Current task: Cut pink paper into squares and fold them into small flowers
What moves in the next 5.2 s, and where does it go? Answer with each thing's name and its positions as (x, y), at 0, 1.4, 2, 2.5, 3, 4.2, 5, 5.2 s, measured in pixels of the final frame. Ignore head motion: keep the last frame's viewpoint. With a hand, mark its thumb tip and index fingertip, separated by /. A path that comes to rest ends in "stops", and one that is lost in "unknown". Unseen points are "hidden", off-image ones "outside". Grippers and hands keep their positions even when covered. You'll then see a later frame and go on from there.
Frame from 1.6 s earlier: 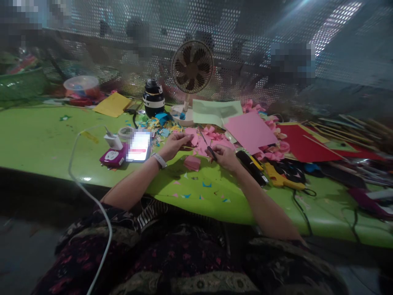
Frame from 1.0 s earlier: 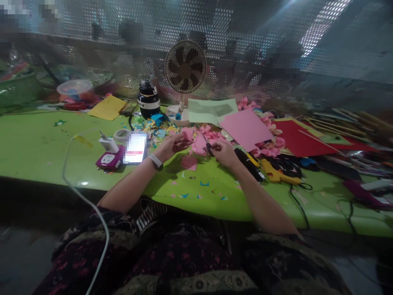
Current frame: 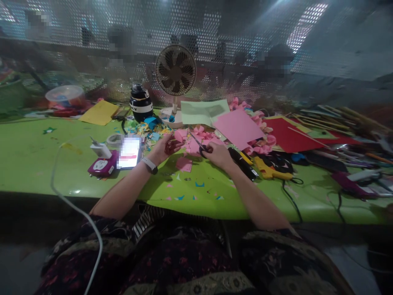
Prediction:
small folded pink paper: (182, 142) (176, 165) (177, 171) (177, 165) (173, 150) (171, 151) (173, 148) (171, 151)
left hand: (173, 133)/(175, 137) (181, 144)/(184, 140) (177, 164)/(184, 156) (181, 163)/(182, 163) (177, 146)/(179, 142) (172, 149)/(169, 150) (172, 149)/(170, 145) (172, 148)/(168, 145)
right hand: (201, 152)/(205, 152) (203, 155)/(207, 155) (204, 154)/(208, 154) (203, 154)/(208, 154) (205, 156)/(208, 156) (185, 171)/(185, 164) (192, 159)/(193, 154) (187, 169)/(186, 163)

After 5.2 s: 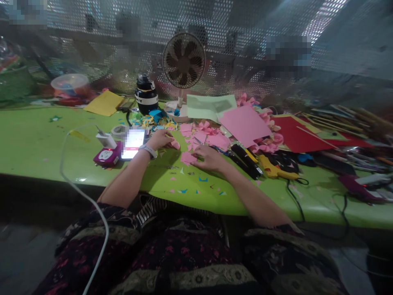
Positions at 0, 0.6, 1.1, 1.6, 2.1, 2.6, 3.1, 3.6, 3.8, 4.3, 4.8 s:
left hand: (176, 142)/(173, 139) (179, 139)/(179, 134) (181, 142)/(181, 138) (182, 141)/(182, 137) (181, 141)/(181, 138) (174, 141)/(175, 138) (174, 141)/(173, 142) (171, 135)/(171, 136) (171, 132)/(172, 133) (174, 135)/(176, 134) (174, 136)/(176, 135)
right hand: (191, 164)/(191, 158) (194, 158)/(192, 160) (192, 164)/(190, 162) (195, 157)/(194, 156) (207, 152)/(208, 149) (204, 150)/(202, 145) (197, 154)/(200, 138) (190, 162)/(193, 156) (190, 165)/(194, 159) (195, 154)/(197, 141) (190, 161)/(194, 153)

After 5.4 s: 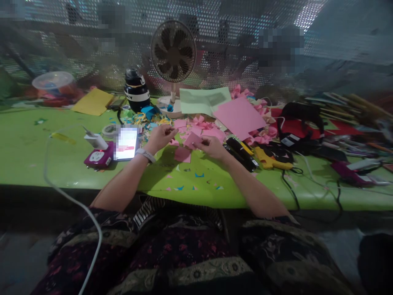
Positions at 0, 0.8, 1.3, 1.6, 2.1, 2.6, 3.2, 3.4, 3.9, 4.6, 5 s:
left hand: (179, 131)/(176, 135) (190, 143)/(186, 145) (189, 140)/(188, 141) (189, 139)/(188, 138) (189, 138)/(188, 138) (189, 141)/(191, 139) (191, 140)/(192, 139) stops
right hand: (191, 144)/(194, 147) (194, 142)/(194, 138) (191, 145)/(192, 144) (191, 145)/(191, 142) (193, 139)/(194, 140) (195, 138)/(196, 139) (194, 137)/(196, 140) (194, 138)/(196, 141) (194, 138)/(195, 141) (192, 140)/(197, 138) (192, 140)/(196, 144)

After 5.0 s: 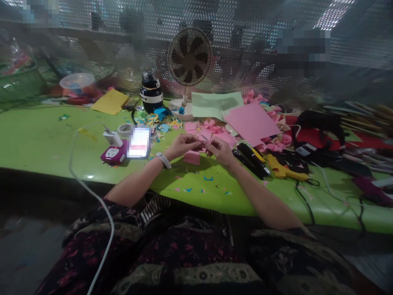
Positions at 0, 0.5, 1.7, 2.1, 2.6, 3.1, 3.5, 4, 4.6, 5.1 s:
left hand: (204, 144)/(203, 144) (204, 145)/(201, 147) (204, 146)/(200, 149) (204, 147)/(200, 149) (202, 148)/(199, 149) (197, 138)/(193, 138) (201, 134)/(200, 137) (201, 140)/(195, 144) (204, 146)/(200, 149) (203, 151)/(205, 150)
right hand: (204, 143)/(207, 148) (203, 145)/(207, 148) (200, 148)/(205, 150) (203, 148)/(207, 150) (203, 147)/(206, 151) (210, 139)/(212, 145) (207, 139)/(205, 145) (205, 146)/(203, 139) (202, 148)/(201, 149) (203, 146)/(206, 145)

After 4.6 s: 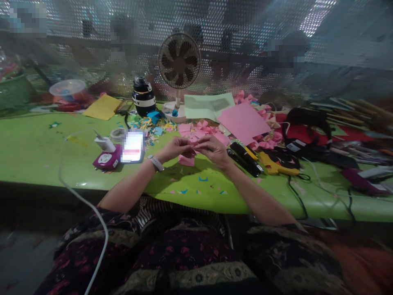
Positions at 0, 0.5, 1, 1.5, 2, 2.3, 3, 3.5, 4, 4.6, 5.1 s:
black-handled scissors: hidden (199, 139) (199, 139) (199, 139) (199, 139) (199, 139) (199, 139) (199, 139) (208, 145) stops
pink paper square: (193, 146) (196, 145) (196, 146) (196, 146) (196, 148) (196, 148) (195, 151) (196, 145) (188, 141) stops
left hand: (198, 147)/(194, 150) (196, 152)/(198, 151) (198, 152)/(199, 151) (198, 152)/(198, 152) (198, 155)/(197, 155) (199, 153)/(196, 156) (197, 158)/(194, 160) (195, 146)/(193, 149) (190, 138)/(188, 141) stops
right hand: (195, 150)/(195, 150) (195, 147)/(199, 146) (194, 147)/(199, 147) (194, 146)/(199, 147) (194, 146)/(202, 151) (195, 145)/(202, 150) (194, 150)/(201, 156) (199, 143)/(202, 150) (210, 152)/(214, 151) stops

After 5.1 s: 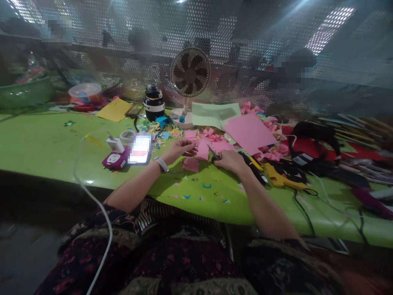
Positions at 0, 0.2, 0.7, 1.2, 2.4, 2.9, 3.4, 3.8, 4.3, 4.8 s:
black-handled scissors: (214, 154) (216, 154) (210, 150) (206, 152) stops
left hand: (198, 145)/(195, 147) (197, 144)/(195, 147) (196, 140)/(194, 143) stops
right hand: (215, 163)/(219, 161) (217, 162)/(222, 165) (204, 155)/(211, 155) (199, 160)/(207, 157) stops

